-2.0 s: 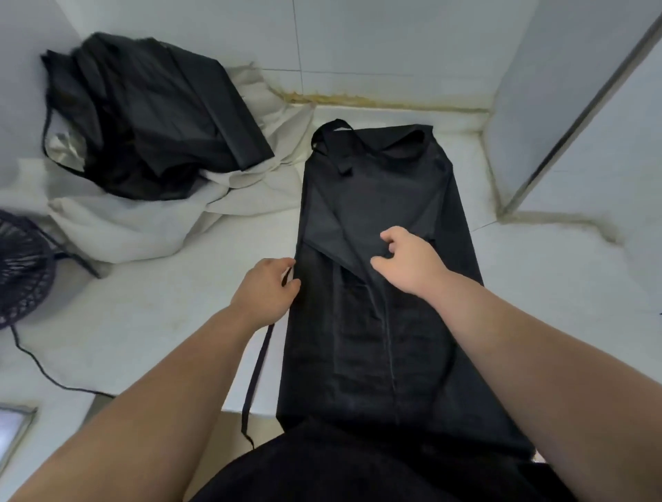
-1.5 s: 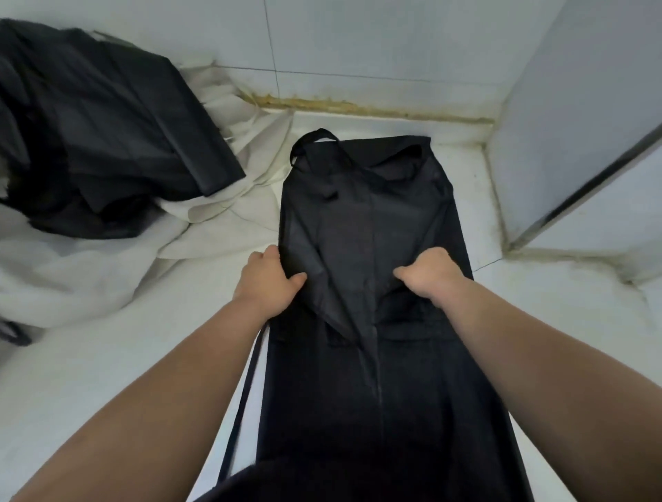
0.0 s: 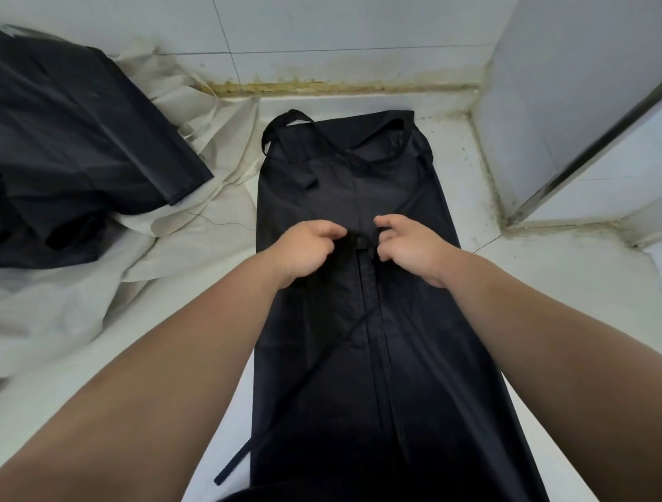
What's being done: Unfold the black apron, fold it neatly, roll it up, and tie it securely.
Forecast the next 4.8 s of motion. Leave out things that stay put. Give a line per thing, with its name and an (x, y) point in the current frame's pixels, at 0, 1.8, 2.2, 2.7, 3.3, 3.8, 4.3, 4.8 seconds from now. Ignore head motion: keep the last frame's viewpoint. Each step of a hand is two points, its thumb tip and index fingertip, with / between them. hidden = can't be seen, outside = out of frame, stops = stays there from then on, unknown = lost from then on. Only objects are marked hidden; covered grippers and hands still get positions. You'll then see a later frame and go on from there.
black apron with yellow COOKING print: (362, 295) (366, 295) (366, 302) (365, 310) (363, 300) (365, 307) (366, 340) (364, 368)
left hand: (330, 245)/(347, 230) (222, 211)/(227, 220) (240, 245)/(226, 213) (314, 280)/(311, 241) (187, 290)/(173, 294) (316, 327)/(289, 278) (314, 375)/(301, 321) (279, 439)/(267, 389)
right hand: (375, 254)/(370, 221) (478, 190)/(473, 169) (453, 250)/(458, 212) (399, 267)/(395, 242) (367, 279)/(366, 261) (367, 319)/(362, 280) (404, 359)/(410, 324) (474, 431)/(465, 388)

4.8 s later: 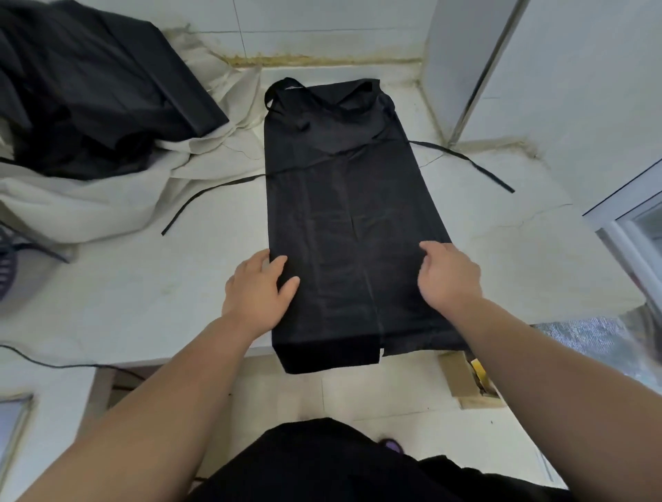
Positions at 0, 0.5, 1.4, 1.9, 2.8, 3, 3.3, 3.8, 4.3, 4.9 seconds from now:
black apron with yellow COOKING print: (352, 223) (359, 228) (365, 243) (373, 251) (368, 245) (367, 231) (364, 224) (362, 222) (358, 226) (356, 223)
left hand: (295, 274)/(282, 252) (320, 317)/(303, 286) (261, 329)/(275, 349) (287, 345)/(296, 366) (283, 360)/(289, 353) (272, 333)/(278, 351) (269, 326)/(267, 346) (270, 316)/(254, 352) (287, 307)/(264, 297) (278, 301)/(273, 306)
right hand: (429, 254)/(423, 238) (438, 291)/(425, 281) (489, 295)/(502, 315) (482, 329)/(474, 335) (470, 335)/(479, 347) (475, 316)/(482, 330) (471, 306)/(488, 320) (459, 290)/(486, 319) (466, 300)/(475, 320) (465, 303)/(472, 299)

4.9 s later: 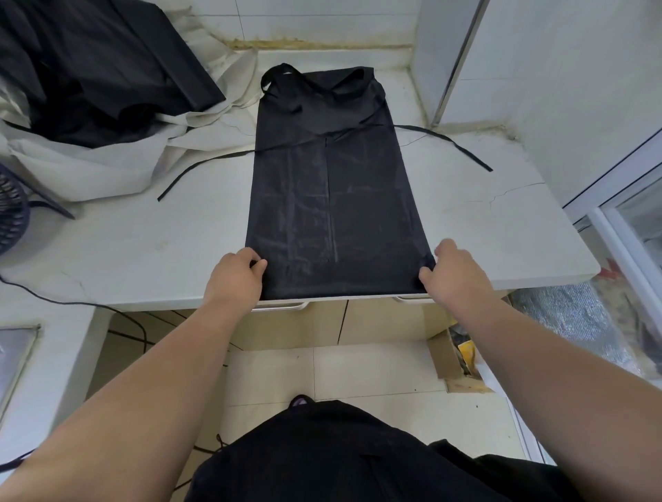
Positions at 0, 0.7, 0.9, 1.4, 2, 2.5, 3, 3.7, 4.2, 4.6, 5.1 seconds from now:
black apron with yellow COOKING print: (331, 188) (329, 174) (327, 171) (325, 171) (327, 153) (325, 153) (326, 153) (327, 148) stops
left hand: (258, 257)/(254, 263) (266, 265)/(277, 258) (258, 246)/(258, 246) (256, 250)/(282, 231) (269, 238)/(277, 229) (258, 215)/(251, 216) (285, 221)/(285, 206) (268, 203)/(261, 195) (306, 216)/(292, 197) (307, 220)/(293, 193) (269, 195)/(256, 194)
right hand: (429, 266)/(436, 263) (417, 256)/(409, 260) (414, 243)/(414, 248) (394, 245)/(381, 228) (379, 236)/(402, 240) (399, 213)/(410, 200) (364, 235)/(377, 205) (399, 198)/(401, 185) (369, 211)/(380, 183) (372, 192)/(380, 188) (384, 178)/(392, 176)

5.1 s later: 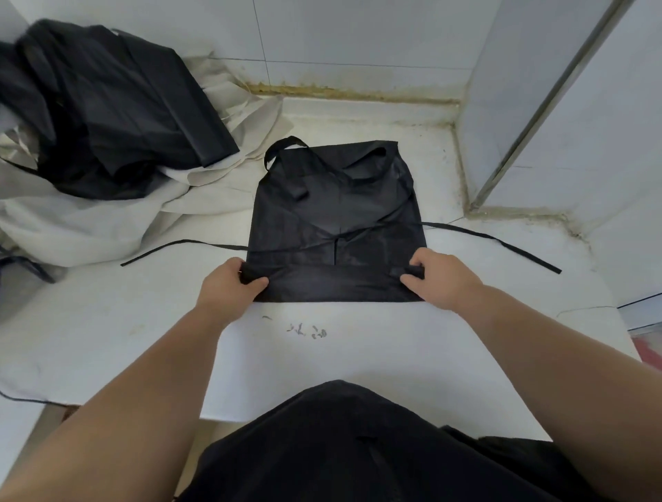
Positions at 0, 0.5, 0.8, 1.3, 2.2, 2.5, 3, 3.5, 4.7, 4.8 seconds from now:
black apron with yellow COOKING print: (336, 226) (335, 222) (335, 214) (335, 223) (336, 229) (338, 227) (335, 226) (334, 218) (336, 210) (337, 211)
left hand: (264, 277)/(250, 273) (299, 300)/(292, 261) (275, 277)/(286, 262) (297, 261)/(298, 235) (272, 234)/(276, 240) (270, 235)/(271, 244) (300, 280)/(302, 262) (275, 288)/(295, 262) (262, 239)/(235, 252) (263, 240)/(241, 254)
right hand: (403, 274)/(413, 270) (359, 307)/(379, 259) (364, 277)/(379, 256) (381, 234)/(388, 202) (400, 237)/(411, 250) (440, 254)/(442, 244) (363, 286)/(370, 281) (379, 275)/(375, 265) (416, 245)/(420, 234) (415, 248)/(419, 230)

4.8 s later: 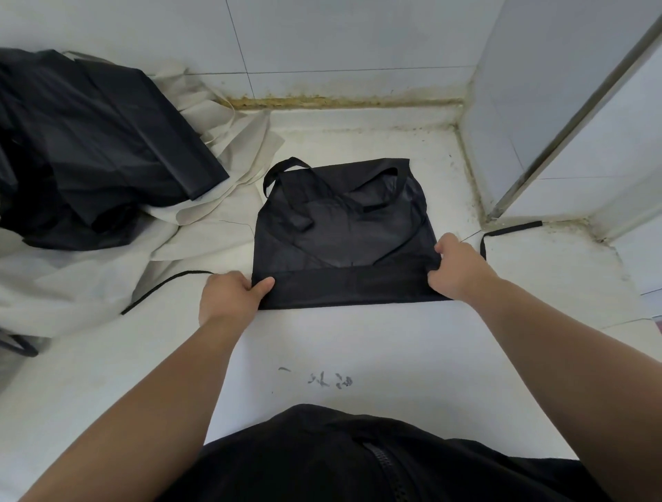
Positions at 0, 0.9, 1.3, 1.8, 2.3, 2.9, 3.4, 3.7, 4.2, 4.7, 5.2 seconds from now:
black apron with yellow COOKING print: (345, 238) (338, 249) (338, 252) (347, 284) (350, 279) (355, 281) (351, 270) (355, 269) (352, 269) (344, 265) (342, 269)
left hand: (268, 276)/(246, 297) (279, 276)/(268, 278) (296, 289)/(305, 276) (296, 285)/(294, 262) (292, 198)/(295, 196) (326, 258)/(318, 199) (300, 200)/(286, 161) (293, 248)/(275, 228) (281, 258)/(263, 250) (263, 255)/(255, 244) (291, 283)/(282, 257)
right hand: (434, 271)/(435, 249) (403, 257)/(421, 251) (393, 270)/(394, 256) (411, 265)/(414, 250) (398, 175)/(404, 164) (406, 215)/(411, 200) (400, 217)/(404, 193) (428, 253)/(450, 256) (437, 271)/(437, 274) (423, 256)/(426, 262) (412, 274)/(404, 251)

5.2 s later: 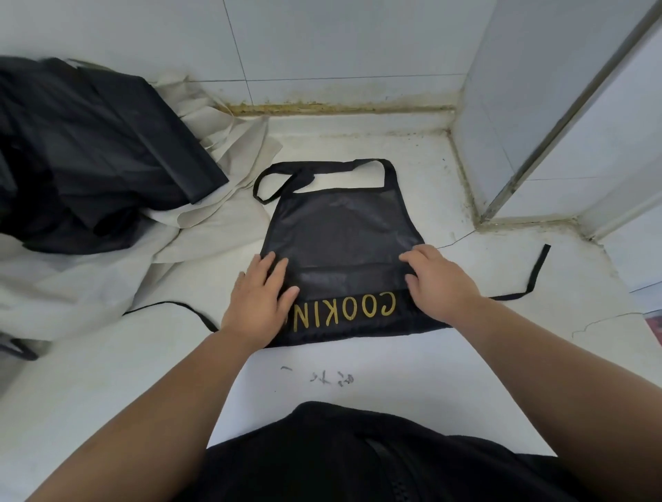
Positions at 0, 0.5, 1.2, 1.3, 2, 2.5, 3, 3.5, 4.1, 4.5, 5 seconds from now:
black apron with yellow COOKING print: (341, 269) (342, 271) (345, 250) (344, 249) (345, 241) (346, 243) (352, 250) (348, 255) (343, 248) (353, 252) (349, 276)
left hand: (292, 284)/(282, 258) (329, 348)/(314, 303) (289, 268)/(278, 272) (289, 269)/(275, 266) (293, 274)/(298, 273) (301, 261)/(283, 252) (321, 255)/(311, 231) (297, 251)/(290, 228) (307, 239)/(296, 234) (332, 283)/(322, 248) (305, 266)/(296, 254)
right hand: (410, 273)/(401, 251) (381, 341)/(383, 297) (392, 262)/(400, 262) (389, 262)/(391, 250) (388, 270)/(399, 271) (404, 249)/(395, 238) (371, 277)/(379, 247) (390, 265)/(392, 265) (397, 245)/(381, 226) (380, 263)/(382, 248) (394, 261)/(390, 254)

